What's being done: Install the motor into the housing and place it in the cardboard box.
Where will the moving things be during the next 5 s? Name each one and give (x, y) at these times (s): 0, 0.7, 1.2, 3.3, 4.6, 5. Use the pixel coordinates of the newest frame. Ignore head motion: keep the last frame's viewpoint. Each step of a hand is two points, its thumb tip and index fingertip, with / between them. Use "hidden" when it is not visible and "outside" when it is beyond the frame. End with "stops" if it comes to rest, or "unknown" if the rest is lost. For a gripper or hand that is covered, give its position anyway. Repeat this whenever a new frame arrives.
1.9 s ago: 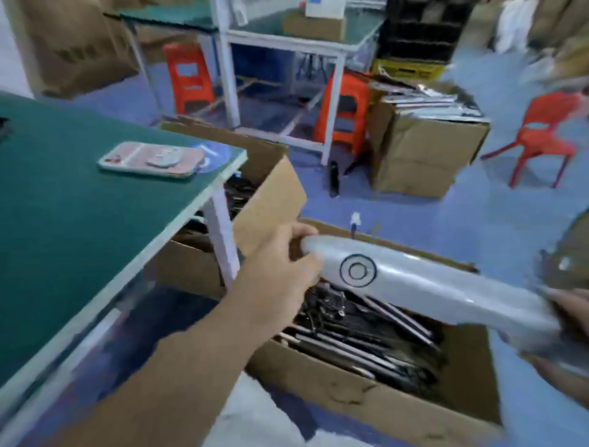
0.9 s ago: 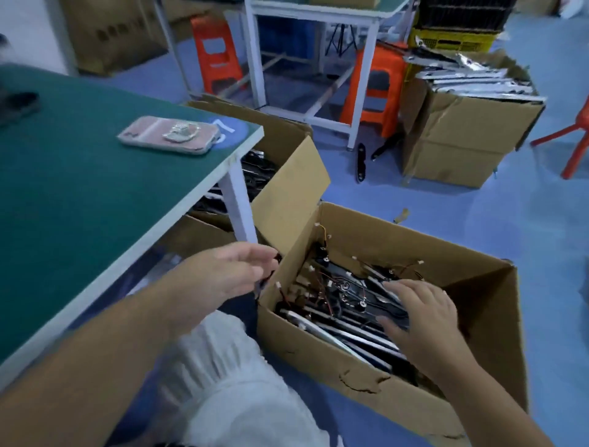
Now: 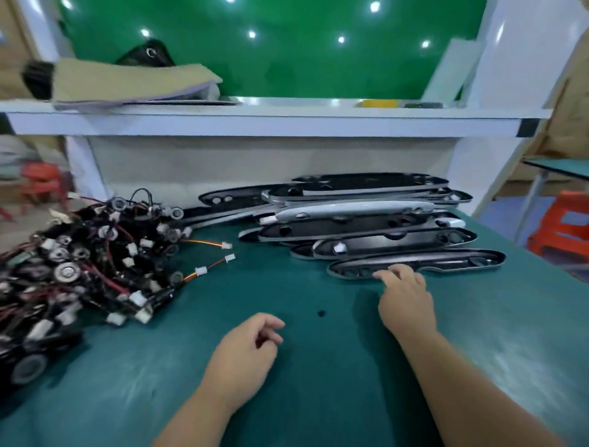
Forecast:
silver plastic housing: (416, 264) (379, 184) (357, 334) hidden (386, 302) (396, 303)
left hand: (269, 340)/(284, 329) (269, 313)/(264, 302) (216, 332)/(216, 319) unknown
right hand: (393, 292)/(377, 269) (382, 180)/(386, 186) (404, 351)/(397, 358) unknown

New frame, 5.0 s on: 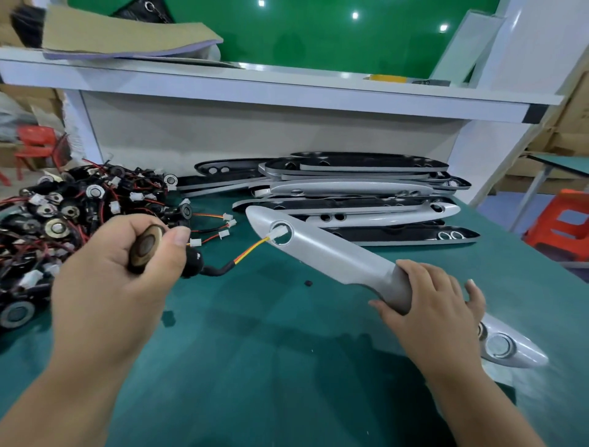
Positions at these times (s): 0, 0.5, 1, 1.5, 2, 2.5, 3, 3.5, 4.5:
silver plastic housing: (382, 277) (369, 282) (358, 293) (359, 303) (369, 308) (374, 311) (378, 312) (384, 317) (385, 319)
black cylindrical motor with orange wires: (168, 254) (209, 263) (242, 266) (265, 275) (278, 282) (280, 287) (279, 294) (282, 299) (281, 299)
left hand: (176, 229)/(171, 241) (214, 251)/(220, 242) (259, 284)/(241, 229) (271, 299)/(239, 234) (259, 279)/(257, 245) (275, 290)/(255, 256) (269, 290)/(255, 266) (273, 280)/(260, 272) (261, 274)/(257, 273)
right hand: (373, 306)/(398, 273) (361, 313)/(380, 271) (356, 323)/(371, 278) (318, 317)/(333, 277) (266, 298)/(277, 270) (278, 299)/(265, 268) (271, 308)/(294, 265) (262, 317)/(297, 281) (270, 300)/(294, 276)

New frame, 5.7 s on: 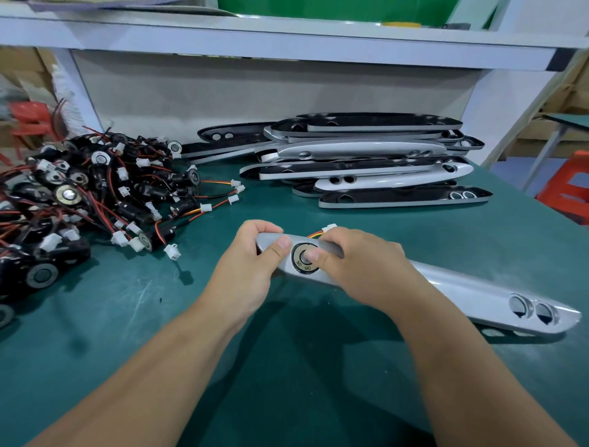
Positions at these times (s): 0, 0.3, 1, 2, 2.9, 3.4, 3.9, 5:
silver plastic housing: (414, 281) (419, 284) (402, 271) (399, 270) (402, 282) outside hidden hidden
black cylindrical motor with orange wires: (306, 258) (316, 260) (303, 262) (301, 251) (298, 263) (487, 211) outside hidden
left hand: (284, 234)/(284, 229) (292, 284)/(306, 257) (293, 265)/(299, 249) (282, 257)/(292, 246) (293, 261)/(284, 243) outside/(558, 140) unknown
right hand: (307, 242)/(319, 251) (320, 239)/(324, 253) (302, 248)/(314, 246) (297, 246)/(324, 247) (388, 298)/(393, 249) outside unknown

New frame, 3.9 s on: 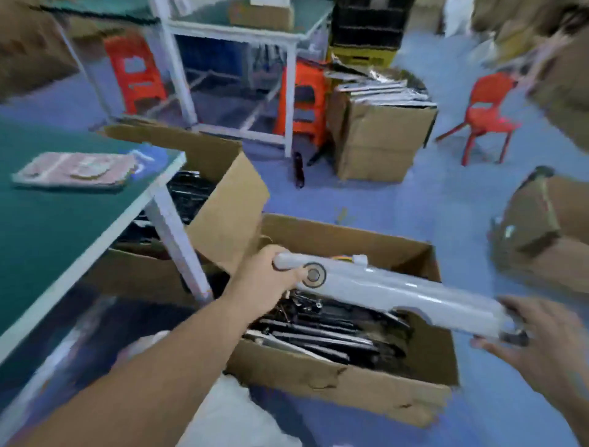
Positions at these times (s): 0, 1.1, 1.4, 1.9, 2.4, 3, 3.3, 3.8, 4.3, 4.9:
right hand: (458, 343)/(484, 306) outside outside outside unknown

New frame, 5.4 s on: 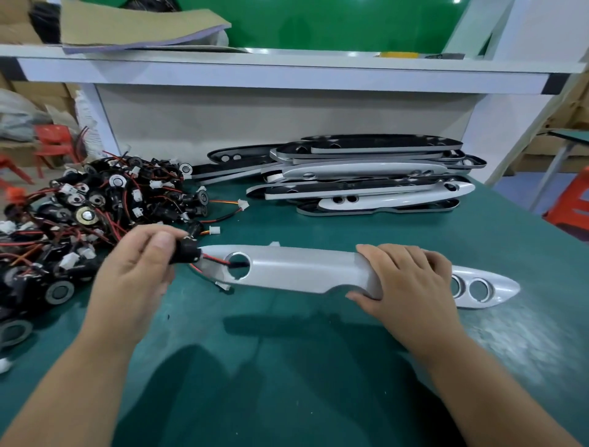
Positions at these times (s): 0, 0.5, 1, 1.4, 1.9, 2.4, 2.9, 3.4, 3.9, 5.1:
silver plastic housing: (354, 271) (352, 271) (378, 292) (376, 292) (382, 291) (385, 293) (388, 292) (385, 291) (371, 285) (358, 285)
black cylindrical motor with red wires: (177, 251) (238, 259) (282, 278) (282, 280) (286, 285) (286, 289) (288, 287) (284, 283) (275, 263) (246, 254)
left hand: (170, 232)/(193, 236) (251, 247)/(202, 203) (268, 269)/(258, 246) (263, 267)/(261, 252) (279, 284)/(264, 262) (281, 284)/(263, 270) (264, 267)/(263, 266) (263, 265)/(261, 262) (271, 300)/(275, 263) (256, 266)/(230, 241)
right hand: (351, 296)/(366, 253) (348, 292)/(367, 251) (265, 293)/(285, 264) (287, 289)/(271, 263) (290, 293)/(303, 260) (277, 303)/(308, 276) (277, 296)/(310, 273) (291, 294)/(303, 257) (362, 316)/(373, 271) (331, 310)/(369, 287)

